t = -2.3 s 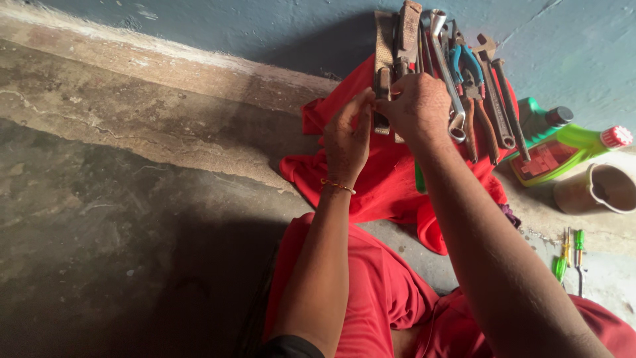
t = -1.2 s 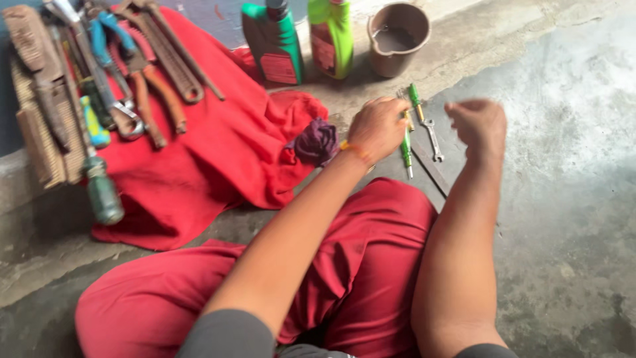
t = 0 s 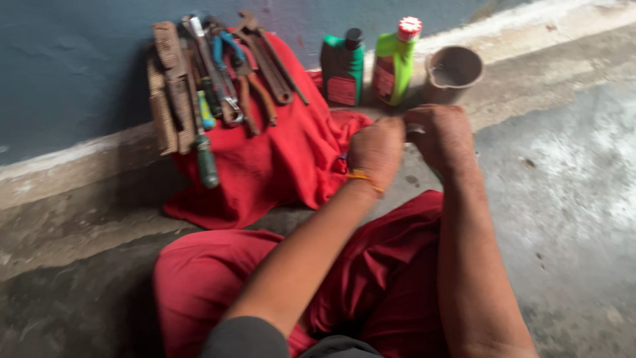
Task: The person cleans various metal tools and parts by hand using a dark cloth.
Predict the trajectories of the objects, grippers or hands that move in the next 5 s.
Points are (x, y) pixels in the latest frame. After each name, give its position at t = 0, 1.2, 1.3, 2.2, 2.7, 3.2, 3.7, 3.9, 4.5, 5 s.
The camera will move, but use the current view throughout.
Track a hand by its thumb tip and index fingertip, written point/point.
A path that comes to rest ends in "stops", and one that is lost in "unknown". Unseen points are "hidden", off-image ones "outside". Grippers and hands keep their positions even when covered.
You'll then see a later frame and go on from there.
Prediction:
flat metal file: (413, 129) (351, 111) (350, 111) (348, 107) (363, 120) (352, 117) (363, 139) (370, 144) (350, 106) (363, 93)
dark purple cloth: (344, 161) (404, 124) (399, 124) (368, 137) (368, 128) (346, 145) (395, 122) (436, 98) (378, 122) (381, 110)
left hand: (392, 130)/(392, 132) (349, 141)/(354, 151) (346, 139)/(352, 150) (346, 142)/(349, 150) (360, 151)/(355, 159) (348, 151)/(352, 156) (362, 167)/(356, 177) (354, 175)/(354, 186) (350, 145)/(352, 150) (375, 168)/(363, 144)
right hand: (405, 136)/(404, 121) (433, 90)/(419, 88) (425, 88)/(421, 93) (380, 116)/(355, 121) (377, 106)/(375, 99) (358, 129)/(354, 123) (420, 102)/(424, 99) (449, 79)/(451, 75) (400, 96)/(386, 92) (367, 114)/(369, 97)

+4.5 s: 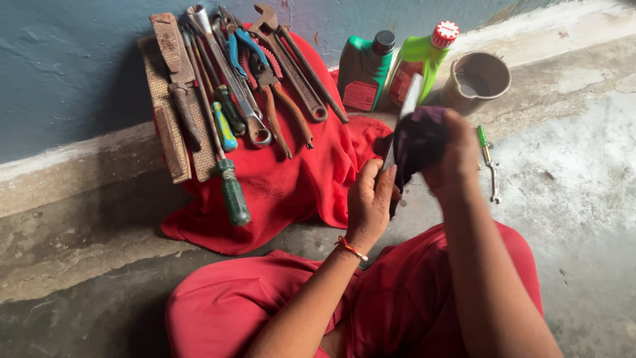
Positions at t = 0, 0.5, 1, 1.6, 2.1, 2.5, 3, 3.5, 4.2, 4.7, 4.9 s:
flat metal file: (400, 127) (416, 112) (415, 171) (388, 149) (386, 151) (396, 155) (398, 154) (395, 144) (392, 156) (390, 164) (397, 159)
dark purple cloth: (419, 141) (421, 127) (426, 172) (517, 86) (401, 128) (441, 106) (432, 115) (469, 116) (399, 143) (423, 120) (414, 127)
left hand: (394, 171)/(393, 175) (422, 198)/(411, 170) (378, 155)/(372, 159) (348, 149)/(367, 167) (362, 159)/(376, 177) (361, 159)/(376, 174) (362, 159)/(373, 180) (360, 156)/(371, 170) (364, 164)/(370, 174) (369, 168)/(378, 185) (375, 171)/(383, 186)
right hand: (451, 115)/(432, 108) (409, 132)/(410, 113) (426, 174)/(416, 174) (584, 90)/(562, 75) (404, 142)/(400, 119) (419, 128)/(427, 102) (450, 104)/(439, 96) (526, 95)/(509, 63) (381, 163)/(377, 153) (410, 119)/(406, 120) (425, 104)/(417, 109)

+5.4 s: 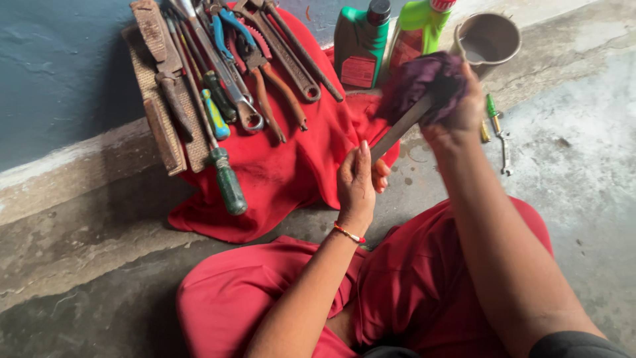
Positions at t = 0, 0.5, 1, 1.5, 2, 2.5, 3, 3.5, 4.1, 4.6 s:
flat metal file: (397, 131) (409, 134) (429, 123) (410, 110) (398, 122) (383, 136) (388, 129) (381, 137) (403, 135) (404, 156)
dark purple cloth: (422, 87) (416, 104) (484, 84) (399, 126) (403, 127) (394, 97) (464, 74) (412, 84) (414, 92) (450, 101)
left hand: (362, 143)/(375, 162) (398, 156)/(407, 171) (390, 153)/(400, 171) (402, 158)/(397, 171) (375, 141)/(381, 140) (356, 133)/(364, 163) (338, 139)/(361, 167) (355, 146)/(368, 171) (387, 150)/(383, 171) (390, 152)/(412, 151)
right hand: (472, 51)/(446, 51) (438, 54)/(422, 77) (552, 28)/(517, 34) (410, 106)/(406, 99) (397, 100)/(397, 119) (390, 109)/(399, 108) (513, 49)/(493, 43) (394, 89)/(406, 76) (443, 68)/(434, 64) (515, 61)/(472, 62)

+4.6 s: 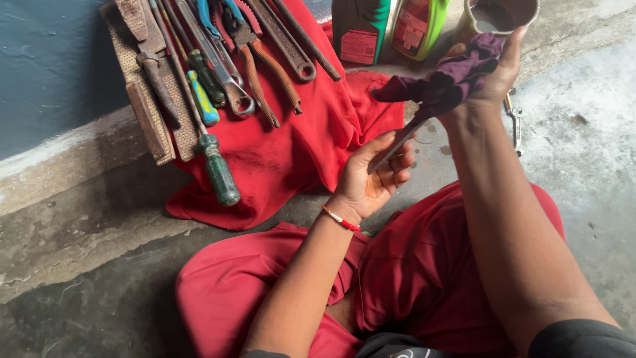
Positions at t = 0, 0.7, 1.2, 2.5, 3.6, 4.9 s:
flat metal file: (402, 138) (393, 104) (363, 105) (362, 99) (382, 111) (393, 114)
dark purple cloth: (452, 78) (459, 72) (359, 122) (386, 82) (404, 78) (421, 92)
left hand: (387, 135)/(411, 133) (372, 155)/(371, 99) (357, 148)/(345, 98) (353, 140)/(342, 89) (341, 119)/(361, 101) (391, 139)/(386, 101)
right hand: (523, 31)/(477, 34) (513, 26)/(488, 31) (372, 139)/(358, 130) (383, 102)/(382, 96) (406, 65)/(411, 56) (444, 33)/(430, 40)

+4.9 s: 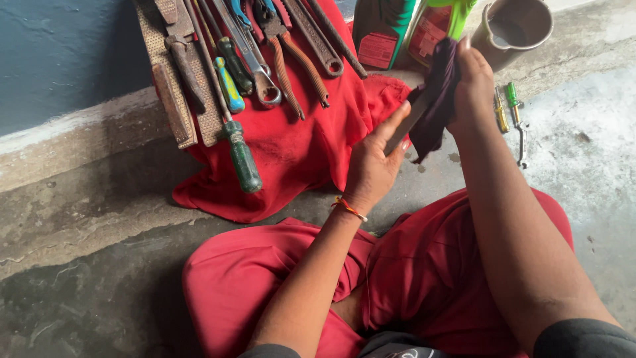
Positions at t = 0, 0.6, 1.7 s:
flat metal file: (410, 117) (395, 114) (384, 104)
dark purple cloth: (435, 99) (423, 89) (411, 128)
left hand: (406, 142)/(406, 104) (390, 147)/(395, 101) (372, 151)/(383, 100)
right hand: (463, 44)/(448, 49) (423, 64)/(421, 51) (400, 142)/(397, 138)

